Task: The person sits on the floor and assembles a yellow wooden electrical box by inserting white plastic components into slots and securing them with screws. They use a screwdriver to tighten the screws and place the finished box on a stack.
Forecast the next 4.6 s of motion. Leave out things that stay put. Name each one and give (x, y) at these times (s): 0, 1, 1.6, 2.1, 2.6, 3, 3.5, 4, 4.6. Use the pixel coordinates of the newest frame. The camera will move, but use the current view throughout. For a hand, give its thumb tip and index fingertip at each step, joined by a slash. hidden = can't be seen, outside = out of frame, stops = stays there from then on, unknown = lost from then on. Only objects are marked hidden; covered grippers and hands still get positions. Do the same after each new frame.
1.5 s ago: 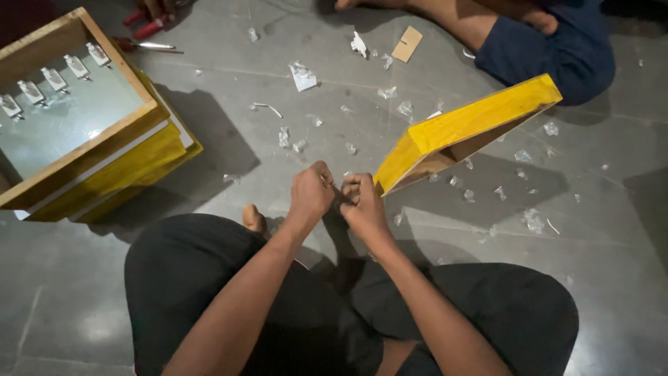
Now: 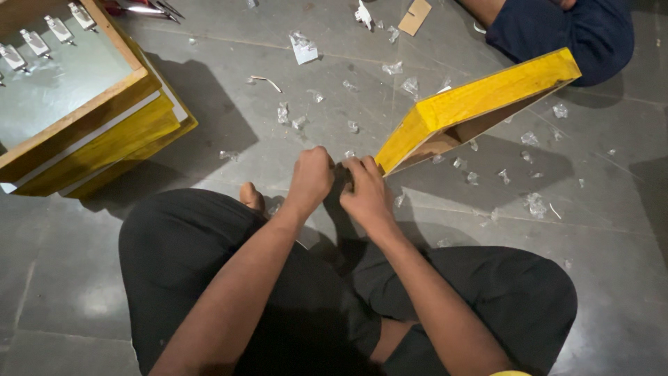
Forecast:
white plastic wrapper scrap: (304, 48) (304, 48) (302, 34) (244, 52) (238, 65) stops
small clear packet of screws: hidden hidden hidden (309, 41) hidden hidden hidden (353, 157) (354, 158)
left hand: (329, 166)/(328, 165) (332, 155)/(329, 149) (300, 47)/(279, 24) (278, 80)/(269, 71) (305, 48)/(308, 46) (299, 102)/(303, 94) (329, 154)/(333, 149) (347, 150)/(348, 140) (346, 147)/(355, 140)
right hand: (351, 187)/(346, 166) (352, 185)/(351, 164) (344, 173)/(347, 155) (348, 171)/(347, 162) (352, 167)/(351, 156) (356, 173)/(358, 164) (362, 172)/(365, 160) (354, 160)/(348, 159) (362, 157)/(361, 161)

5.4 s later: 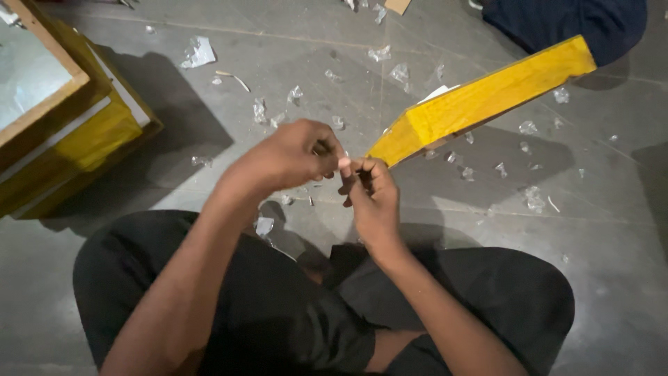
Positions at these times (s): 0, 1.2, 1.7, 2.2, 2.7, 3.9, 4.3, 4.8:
small clear packet of screws: (343, 157) (351, 214) (349, 215) (346, 215) hidden (346, 213) (357, 209) (348, 216)
left hand: (333, 164)/(333, 160) (332, 237)/(331, 231) (342, 230)/(342, 223) (330, 231)/(337, 226) (337, 234)/(337, 222) (339, 221)/(341, 218) (354, 221)/(344, 223) (347, 221)/(345, 223)
right hand: (345, 169)/(346, 170) (362, 228)/(358, 226) (361, 230)/(367, 226) (351, 231)/(357, 227) (356, 241)/(355, 233) (355, 231)/(357, 224) (362, 220)/(364, 224) (353, 230)/(353, 229)

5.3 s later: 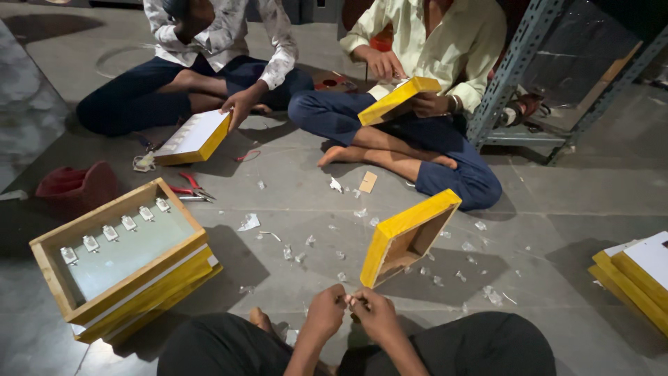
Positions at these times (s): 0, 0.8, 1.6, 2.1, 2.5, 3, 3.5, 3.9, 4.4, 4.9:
small clear packet of screws: (349, 299) (363, 315) (352, 294) (334, 297) (349, 300) (348, 297) (346, 300) (346, 297) (348, 305) (341, 306)
left hand: (348, 294)/(342, 300) (353, 299)/(357, 311) (349, 295)/(350, 297) (333, 295)/(340, 294) (348, 297)/(350, 296) (345, 296)/(332, 289) (344, 298)/(334, 289) (342, 306)/(340, 292) (345, 302)/(339, 305) (336, 300)/(324, 301)
right hand: (351, 300)/(352, 300) (361, 294)/(361, 295) (354, 292)/(354, 294) (349, 314)/(342, 302) (351, 299)/(352, 293) (353, 303)/(351, 293) (350, 301)/(349, 298) (356, 304)/(352, 297) stops

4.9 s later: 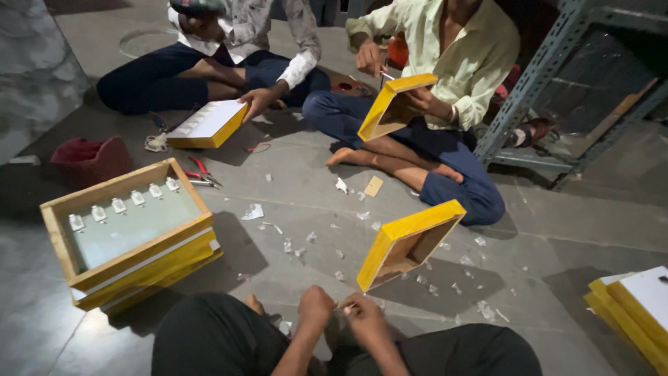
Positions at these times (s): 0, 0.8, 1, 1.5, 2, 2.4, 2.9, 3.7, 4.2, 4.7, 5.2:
yellow wooden box with white switches: (409, 244) (409, 244) (409, 244) (409, 244) (409, 244) (409, 244) (409, 244) (409, 244) (409, 244) (459, 210) (439, 213)
small clear packet of screws: (340, 307) (340, 304) (343, 303) (335, 297) (352, 298) (352, 298) (353, 286) (394, 284) hidden hidden hidden
left hand: (336, 301)/(323, 300) (335, 295)/(327, 295) (335, 294)/(328, 297) (331, 290)/(325, 292) (345, 303)/(333, 293) (348, 300)/(344, 299) (342, 287)/(339, 284) (336, 268)/(341, 264) (371, 206)/(376, 204) (375, 235)/(381, 230) (367, 239)/(369, 235)
right hand: (356, 308)/(347, 299) (352, 308)/(345, 297) (354, 307)/(347, 297) (351, 305)/(346, 296) (355, 297)/(353, 290) (355, 294)/(352, 288) (360, 293)/(353, 280) (400, 275)/(398, 265) (439, 239)/(435, 238) (421, 247)/(417, 245) (401, 256)/(395, 252)

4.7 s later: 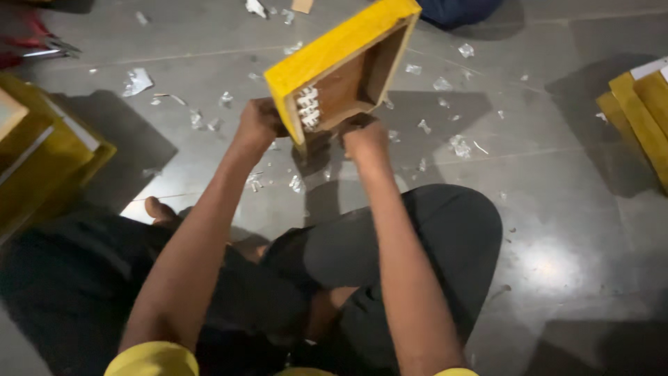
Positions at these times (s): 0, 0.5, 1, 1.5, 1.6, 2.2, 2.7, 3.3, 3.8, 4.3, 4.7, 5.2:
left hand: (283, 119)/(292, 111) (278, 126)/(280, 119) (289, 135)/(283, 121) (291, 137)/(285, 129) (292, 135)/(285, 129) (291, 132)/(291, 127) (293, 130)/(295, 125) (291, 140)/(294, 138) (302, 165)/(294, 134) (305, 159)/(295, 140) stops
right hand: (346, 126)/(343, 124) (327, 142)/(321, 136) (324, 134)/(318, 130) (323, 129)/(321, 127) (323, 129)/(322, 127) (321, 135)/(321, 130) (319, 134)/(322, 130) (321, 136)/(323, 132) (318, 135)/(324, 129) (320, 130)/(325, 127) (317, 133)/(317, 130) (318, 135)/(324, 131)

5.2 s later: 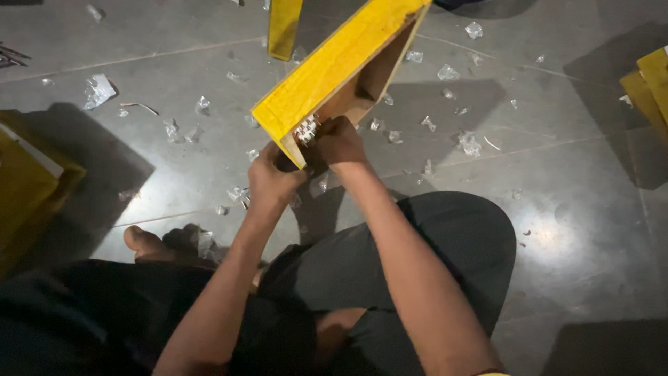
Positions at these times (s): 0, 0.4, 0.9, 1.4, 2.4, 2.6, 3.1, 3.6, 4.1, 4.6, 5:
yellow wooden box with white switches: (342, 75) (340, 78) (344, 80) (321, 68) (303, 91) (301, 89) (304, 83) (302, 84) (303, 86) (324, 77) (310, 79)
left hand: (305, 170)/(289, 141) (304, 170)/(291, 141) (315, 164)/(297, 140) (309, 158)/(295, 135) (330, 189)/(315, 155) (329, 185)/(311, 148) (329, 184)/(301, 137) (329, 179)/(295, 131) (329, 175)/(301, 132) (322, 174)/(319, 152) (319, 178)/(320, 157)
right hand: (317, 136)/(324, 130) (316, 137)/(326, 127) (318, 140)/(325, 127) (359, 114)/(364, 105) (387, 101)/(410, 86) (387, 102)/(414, 88) (384, 104)/(408, 91) (387, 105)/(413, 91) (392, 102)/(412, 94) (394, 101)/(415, 91) (388, 100)/(414, 90)

